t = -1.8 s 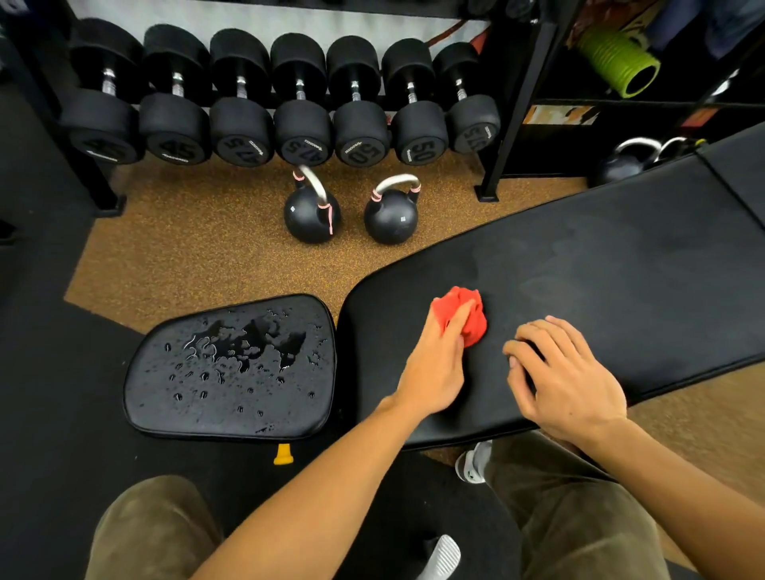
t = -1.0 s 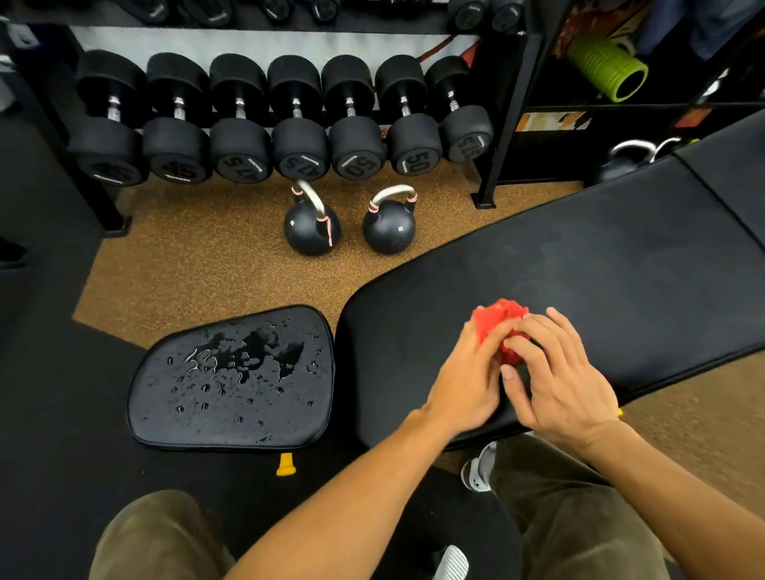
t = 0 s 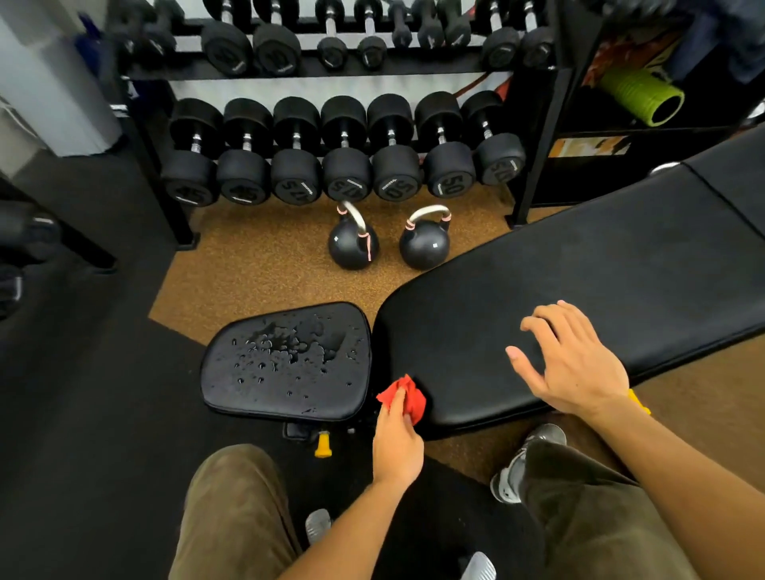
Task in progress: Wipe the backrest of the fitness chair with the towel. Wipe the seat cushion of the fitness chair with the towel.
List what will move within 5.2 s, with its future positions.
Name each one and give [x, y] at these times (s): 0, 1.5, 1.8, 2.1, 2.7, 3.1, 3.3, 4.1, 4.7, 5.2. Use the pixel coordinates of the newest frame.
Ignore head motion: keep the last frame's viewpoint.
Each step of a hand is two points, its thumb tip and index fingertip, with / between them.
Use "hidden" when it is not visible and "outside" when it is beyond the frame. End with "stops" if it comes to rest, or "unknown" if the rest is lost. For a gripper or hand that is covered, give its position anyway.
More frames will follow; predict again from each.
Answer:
red towel: [404, 398] [210, 377] [237, 388] [218, 369] [232, 368] [220, 384] [234, 375] [225, 393] [240, 395] [212, 352]
left hand: [406, 415]/[400, 381] [213, 386]/[210, 367] [233, 404]/[240, 384] [217, 380]/[223, 360] [227, 377]/[236, 360] [213, 397]/[224, 377] [230, 387]/[240, 369] [225, 411]/[229, 383] [237, 413]/[244, 384] [204, 369]/[217, 342]
right hand: [513, 348]/[530, 326] [299, 408]/[314, 350] [301, 409]/[318, 351] [301, 411]/[313, 354] [302, 412]/[314, 354] [302, 411]/[313, 354] [302, 413]/[314, 354] [302, 413]/[314, 353] [301, 407]/[314, 351] [305, 408]/[302, 336]

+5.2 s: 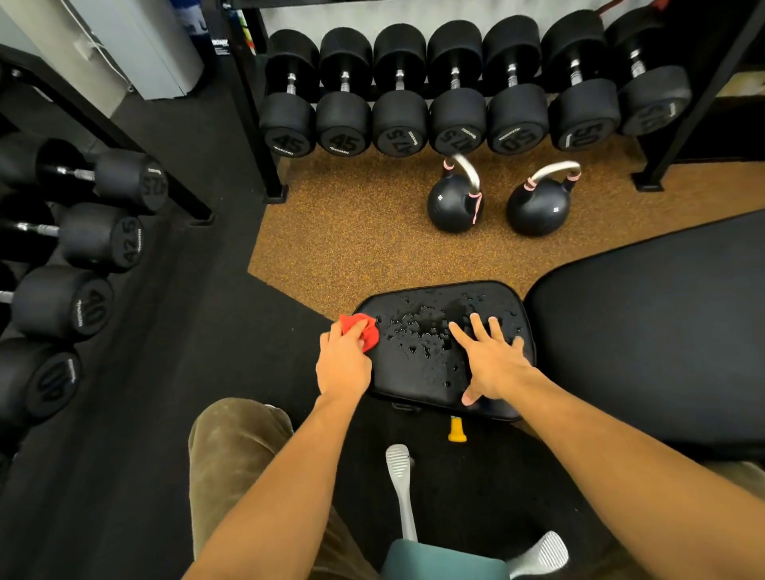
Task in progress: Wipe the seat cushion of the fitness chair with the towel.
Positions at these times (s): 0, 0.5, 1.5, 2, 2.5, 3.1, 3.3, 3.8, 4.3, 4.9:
red towel: [361, 330] [366, 310] [390, 298] [395, 318] [390, 331] [384, 332] [407, 350] [385, 352] [355, 314] [393, 309]
left hand: [355, 348]/[364, 319] [358, 324]/[371, 299] [373, 313]/[405, 291] [376, 332]/[403, 310] [374, 349]/[399, 321] [367, 348]/[399, 322] [392, 374]/[413, 342] [373, 383]/[391, 346] [349, 321]/[358, 299] [381, 330]/[393, 307]

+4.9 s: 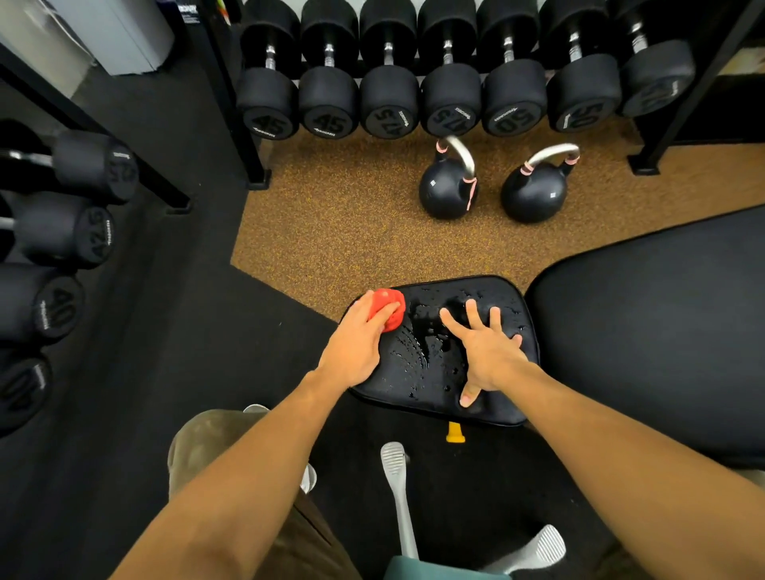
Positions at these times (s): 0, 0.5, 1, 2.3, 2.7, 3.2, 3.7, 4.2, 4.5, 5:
red towel: [387, 309] [400, 375] [394, 394] [385, 312] [412, 288] [481, 280] [525, 321] [508, 300] [503, 315] [506, 335]
left hand: [374, 331]/[386, 306] [386, 401]/[407, 369] [378, 398]/[401, 379] [384, 325]/[379, 303] [406, 292]/[408, 278] [473, 280]/[486, 272] [511, 320]/[532, 318] [497, 303]/[514, 291] [484, 317]/[506, 315] [488, 333]/[510, 331]
right hand: [466, 405]/[445, 307] [466, 405]/[452, 312] [465, 400]/[478, 339] [494, 403]/[491, 348] [490, 410]/[487, 348] stops

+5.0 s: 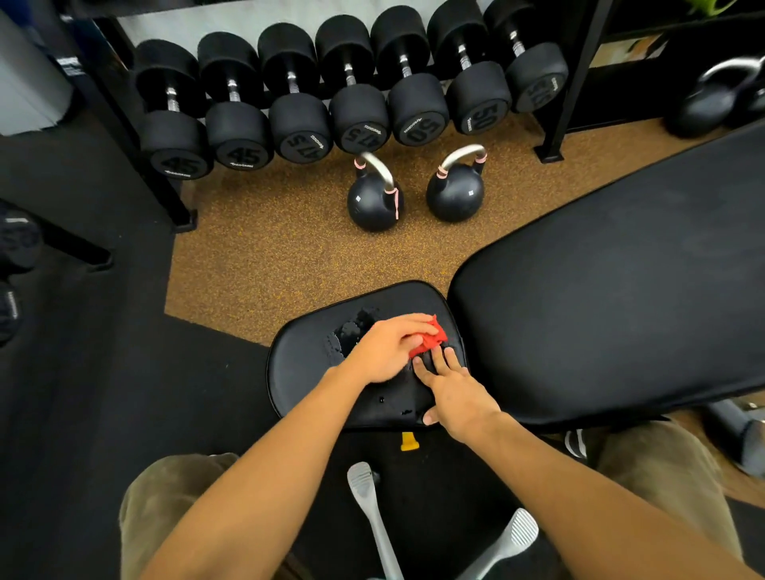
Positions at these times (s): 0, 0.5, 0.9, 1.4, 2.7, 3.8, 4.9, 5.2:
red towel: [429, 336] [356, 325] [388, 351] [345, 340] [405, 334] [338, 377] [328, 348] [380, 366]
left hand: [412, 337]/[432, 331] [344, 328]/[347, 310] [379, 364]/[382, 339] [338, 328]/[327, 298] [401, 350]/[405, 325] [327, 367]/[323, 342] [324, 358]/[322, 333] [378, 383]/[382, 353]

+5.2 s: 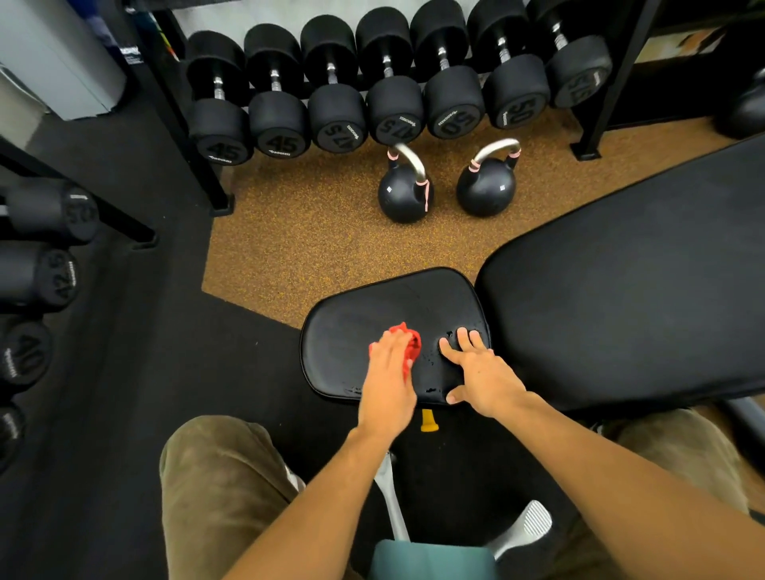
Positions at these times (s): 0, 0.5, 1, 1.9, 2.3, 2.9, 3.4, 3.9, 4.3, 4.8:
red towel: [408, 344] [335, 355] [417, 379] [350, 354] [410, 369] [395, 353] [361, 305] [447, 275] [484, 320] [483, 378]
left hand: [405, 360]/[410, 331] [333, 360]/[324, 338] [428, 412]/[418, 369] [346, 363]/[339, 341] [412, 385]/[408, 356] [389, 359]/[384, 335] [361, 313]/[355, 291] [440, 280]/[449, 269] [479, 325]/[493, 316] [476, 393]/[492, 371]
right hand: [449, 394]/[444, 334] [483, 347]/[482, 334] [520, 344]/[494, 348] [505, 317]/[487, 345] [496, 315]/[480, 351] [497, 316]/[482, 354] [512, 330]/[479, 351] [522, 334]/[481, 352] [547, 344]/[496, 357] [526, 385]/[491, 399]

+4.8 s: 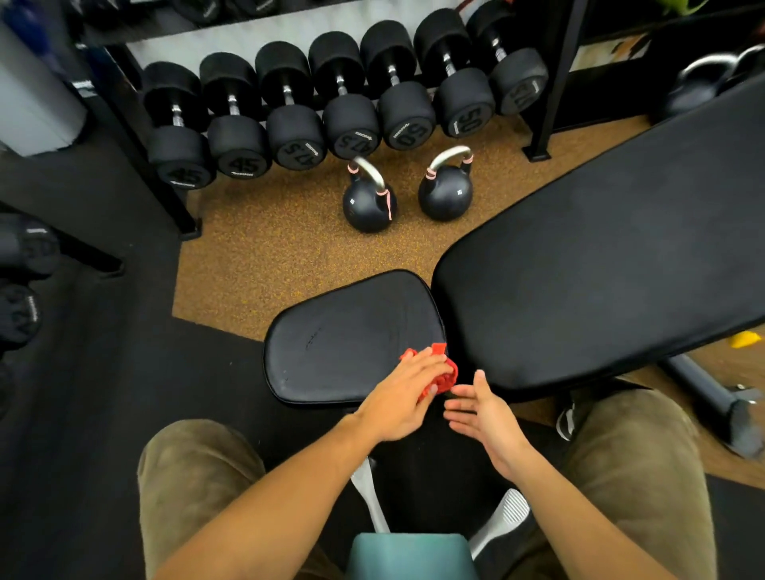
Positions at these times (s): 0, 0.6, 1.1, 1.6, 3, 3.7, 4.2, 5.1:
red towel: [439, 370] [427, 422] [414, 428] [391, 420] [365, 384] [390, 340] [379, 329] [401, 341]
left hand: [432, 384]/[446, 362] [446, 450]/[422, 376] [389, 399]/[400, 399] [392, 379]/[395, 391] [272, 340]/[280, 351] [207, 301]/[222, 320] [274, 303]/[271, 302] [439, 325]/[418, 292]
right hand: [477, 371]/[449, 389] [417, 406]/[413, 396] [411, 409]/[398, 384] [408, 400]/[418, 354] [449, 318]/[433, 334] [452, 320]/[418, 289] [416, 292]/[392, 268] [451, 275]/[437, 273]

